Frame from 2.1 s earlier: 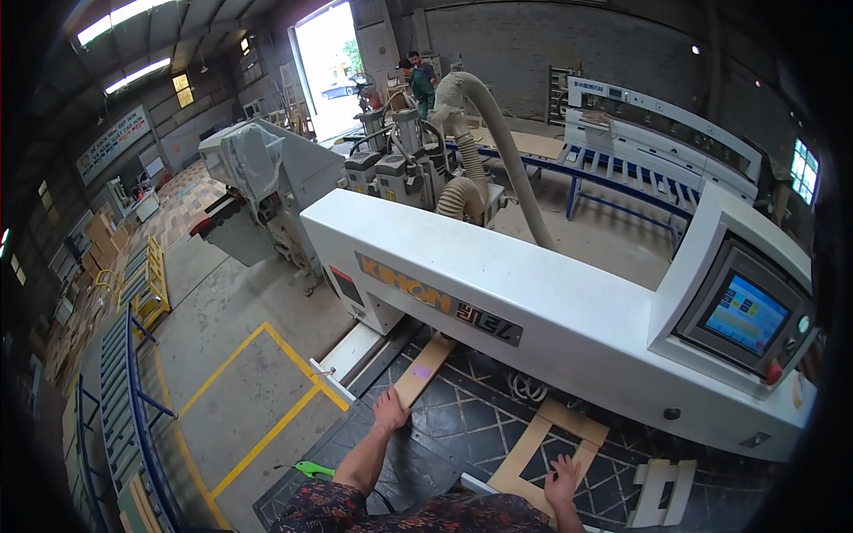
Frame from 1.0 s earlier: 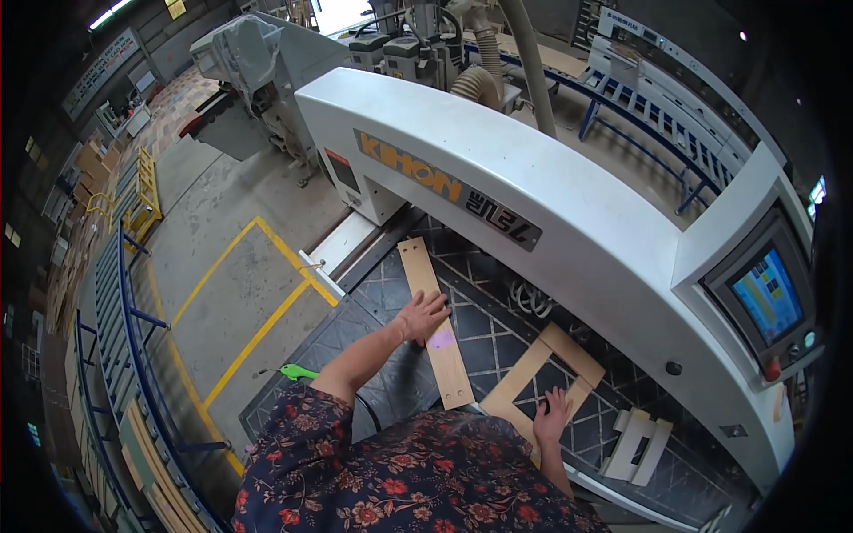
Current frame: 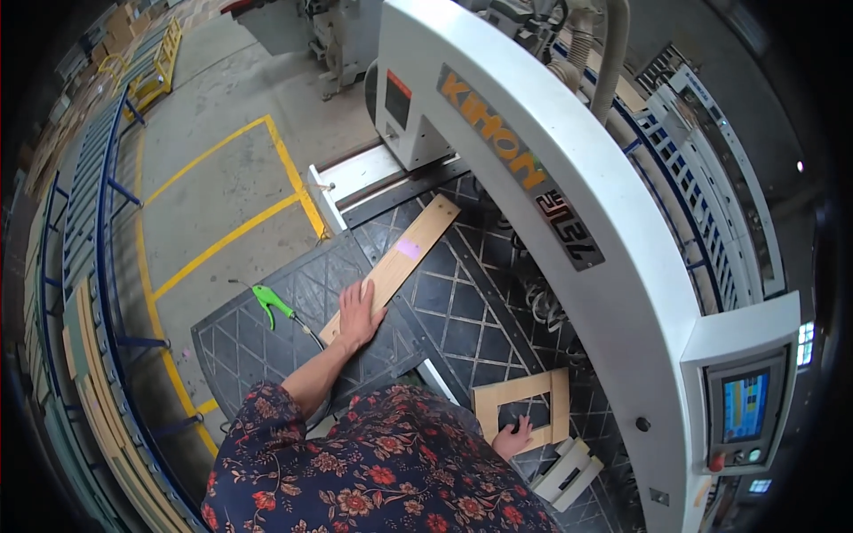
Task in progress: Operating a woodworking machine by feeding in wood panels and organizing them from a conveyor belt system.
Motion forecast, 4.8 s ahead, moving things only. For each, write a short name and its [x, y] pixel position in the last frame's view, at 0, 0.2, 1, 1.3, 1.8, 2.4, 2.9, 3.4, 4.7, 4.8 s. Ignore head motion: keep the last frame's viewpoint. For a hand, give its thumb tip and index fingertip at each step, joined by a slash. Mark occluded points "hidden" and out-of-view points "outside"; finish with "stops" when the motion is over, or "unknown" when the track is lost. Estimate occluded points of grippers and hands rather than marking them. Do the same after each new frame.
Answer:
short drilled wooden plank with pink label: [391, 270] [412, 251] [436, 234] [436, 232] [427, 232] stops
left hand: [385, 311]/[370, 282] [401, 280]/[394, 252] [442, 251]/[436, 224] [443, 249]/[437, 222] [393, 267]/[369, 238] [372, 274]/[347, 249] [375, 285]/[348, 257] [390, 323]/[363, 278] unknown

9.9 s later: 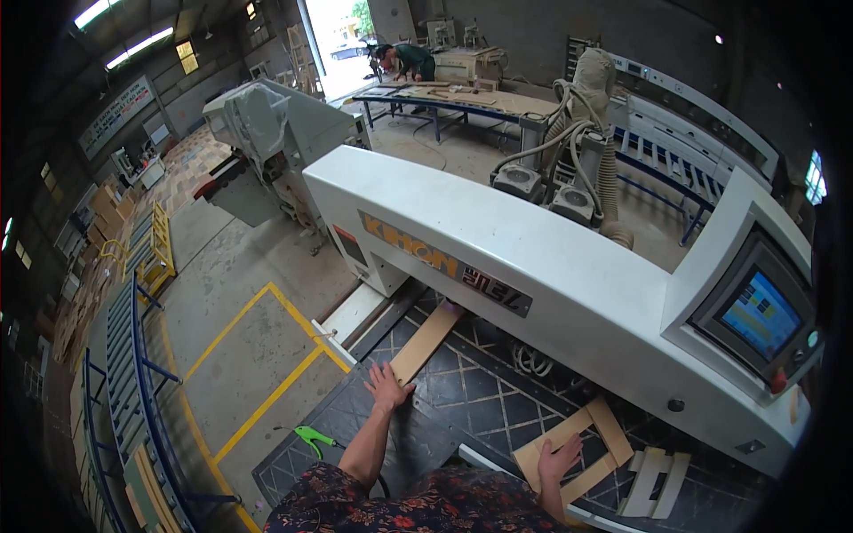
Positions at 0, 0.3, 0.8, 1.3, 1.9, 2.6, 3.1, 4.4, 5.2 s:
short drilled wooden plank with pink label: [422, 345] [427, 343] [428, 341] [427, 341] [429, 344] [447, 412] outside hidden hidden
left hand: [414, 386]/[382, 361] [416, 383]/[388, 359] [414, 381]/[386, 358] [413, 381]/[385, 358] [415, 386]/[388, 363] [451, 471]/[427, 441] outside unknown

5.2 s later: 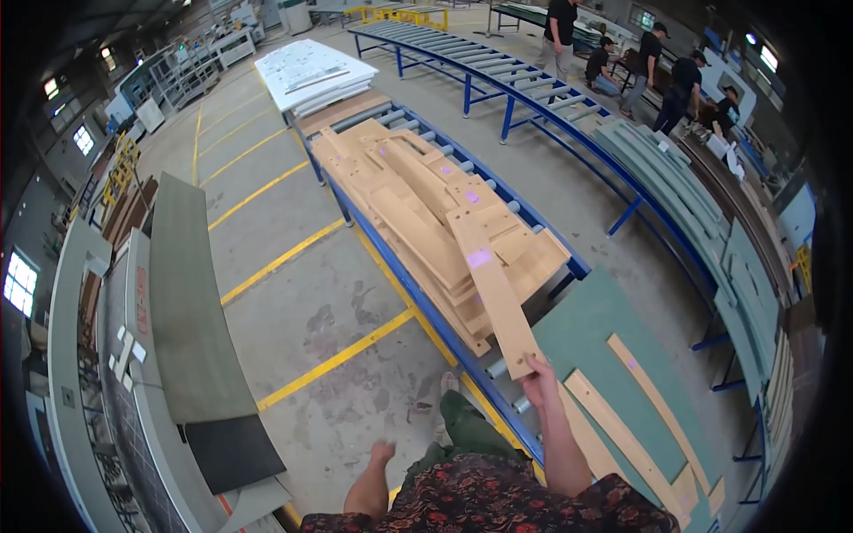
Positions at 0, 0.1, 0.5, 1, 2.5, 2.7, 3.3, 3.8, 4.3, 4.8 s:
short drilled wooden plank with pink label: [494, 289] [506, 266] [478, 224] [484, 243] stops
left hand: [408, 438]/[403, 434] [383, 450]/[381, 443] [362, 349]/[362, 345] [355, 328]/[354, 328] [511, 445]/[506, 440] [516, 483]/[517, 478] [576, 530]/[574, 527] outside outside outside
right hand: [544, 358]/[541, 347] [537, 328]/[535, 317] [512, 273]/[512, 269] [491, 405]/[487, 411] [433, 519]/[430, 518] outside outside outside outside outside

